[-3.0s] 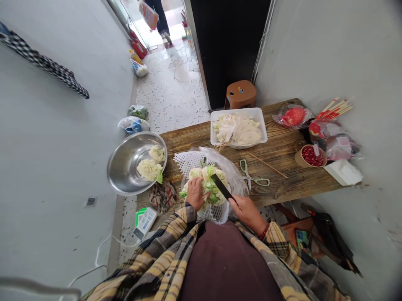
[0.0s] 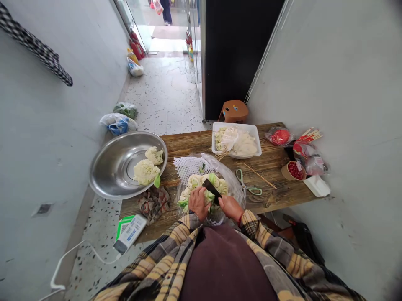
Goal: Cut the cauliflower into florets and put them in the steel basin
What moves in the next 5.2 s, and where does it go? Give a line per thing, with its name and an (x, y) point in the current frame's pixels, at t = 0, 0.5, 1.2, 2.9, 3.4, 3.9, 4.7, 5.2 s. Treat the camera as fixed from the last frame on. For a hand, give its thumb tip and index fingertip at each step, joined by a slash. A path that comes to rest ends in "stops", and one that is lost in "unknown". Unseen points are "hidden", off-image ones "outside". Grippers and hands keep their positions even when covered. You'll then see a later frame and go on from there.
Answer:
dark-bladed cleaver: (212, 189) (246, 184) (248, 182) (222, 190) (221, 189) (223, 189) (213, 190) (208, 191)
left hand: (207, 202)/(206, 188) (223, 190)/(221, 176) (224, 195)/(231, 181) unknown
right hand: (220, 198)/(220, 203) (251, 194)/(251, 205) (254, 195)/(252, 205) (229, 201)/(227, 202) (231, 199)/(228, 199) (233, 199)/(230, 198) unknown

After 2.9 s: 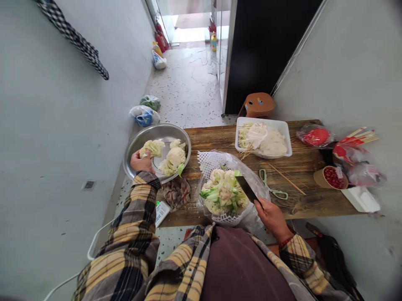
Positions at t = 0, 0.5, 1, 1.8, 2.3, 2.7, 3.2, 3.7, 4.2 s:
dark-bladed cleaver: (247, 189) (246, 188) (248, 188) (237, 188) (231, 188) (224, 187) (224, 188) (229, 191) (225, 187)

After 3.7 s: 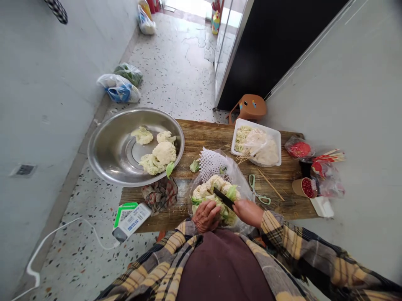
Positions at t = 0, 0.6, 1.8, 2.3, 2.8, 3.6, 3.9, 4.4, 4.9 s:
dark-bladed cleaver: (224, 198) (220, 193) hidden (224, 195) (244, 187) (277, 198) (275, 194) (264, 193) (251, 195)
cauliflower floret with stem: hidden hidden hidden (289, 208) (289, 208) (263, 181) (264, 175) (177, 153) (145, 155)
left hand: (218, 218)/(220, 207) (221, 216)/(224, 205) (219, 216)/(222, 205) (222, 217)/(223, 205) (226, 217)/(226, 203) (242, 177)/(240, 173) (242, 172)/(239, 169) (167, 159)/(160, 153) (181, 176)/(176, 165)

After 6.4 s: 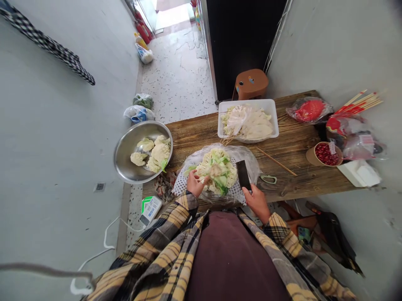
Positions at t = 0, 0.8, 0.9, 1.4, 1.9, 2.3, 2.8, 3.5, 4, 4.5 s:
dark-bladed cleaver: (243, 176) (237, 176) (234, 175) (226, 179) (220, 185) (222, 183) (227, 186) (212, 185) (223, 190) (220, 189)
cauliflower head with leafy stalk: (215, 172) (210, 177) (208, 176) (212, 182) (217, 185) (216, 184) (218, 181) (220, 181) (231, 184) (233, 187)
white foam net: (184, 181) (165, 191) stops
clear plastic bag: (231, 156) (222, 157) stops
left hand: (207, 176)/(197, 169) (206, 183)/(206, 169) (206, 185)/(203, 170) (209, 197)/(208, 186) (211, 203)/(211, 198) (211, 201)/(204, 187) (214, 197)/(205, 180) (209, 198)/(214, 192) (220, 208)/(225, 205) (225, 212)/(229, 209)
right hand: (244, 188)/(245, 190) (239, 189)/(240, 195) (236, 188)/(236, 193) (232, 192)/(233, 198) (229, 197)/(230, 201) (229, 194)/(232, 198) (232, 197)/(235, 204) (223, 195)/(225, 197) (235, 195)/(241, 198) (231, 194)/(237, 196)

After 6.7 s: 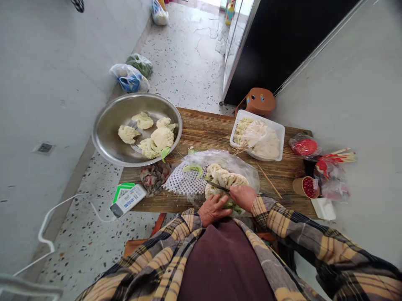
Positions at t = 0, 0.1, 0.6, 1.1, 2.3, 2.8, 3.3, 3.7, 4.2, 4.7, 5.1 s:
dark-bladed cleaver: (219, 186) (219, 184) (212, 177) (220, 185) (234, 177) (224, 184) (210, 190) (204, 192) (200, 188) (201, 189) (209, 187)
cauliflower head with leafy stalk: (220, 192) (219, 191) (206, 182) (210, 184) (207, 190) (198, 192) (199, 188) (199, 188) (200, 186) (197, 187) (194, 188)
left hand: (227, 211)/(230, 210) (228, 210)/(230, 207) (215, 206)/(216, 197) (220, 199)/(211, 185) (201, 204)/(196, 187) (195, 201)/(183, 192) (196, 194)/(187, 188) stops
right hand: (232, 192)/(233, 195) (232, 191)/(233, 194) (221, 188)/(222, 189) (230, 195)/(230, 197) (241, 187)/(239, 193) (231, 196)/(230, 203) (218, 204)/(216, 206) (211, 207)/(211, 208) (207, 206)/(207, 204) (209, 201)/(208, 200) (218, 199)/(218, 199)

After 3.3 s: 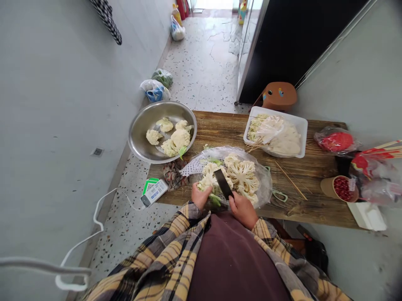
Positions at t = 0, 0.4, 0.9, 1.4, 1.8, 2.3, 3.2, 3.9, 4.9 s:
dark-bladed cleaver: (223, 184) (217, 186) (213, 182) (215, 183) (223, 182) (221, 183) (239, 176) (214, 184) (215, 181)
cauliflower head with leafy stalk: (214, 182) (213, 183) (214, 180) (211, 181) (208, 182) (208, 178) (200, 178) (206, 176) (210, 175)
right hand: (231, 197)/(229, 200) (224, 200)/(224, 201) (220, 199)/(220, 197) (222, 195)/(222, 194) (231, 193)/(232, 194) (230, 195)/(231, 196) (241, 192)/(239, 195) (223, 198)/(224, 200) (224, 196)/(224, 196)

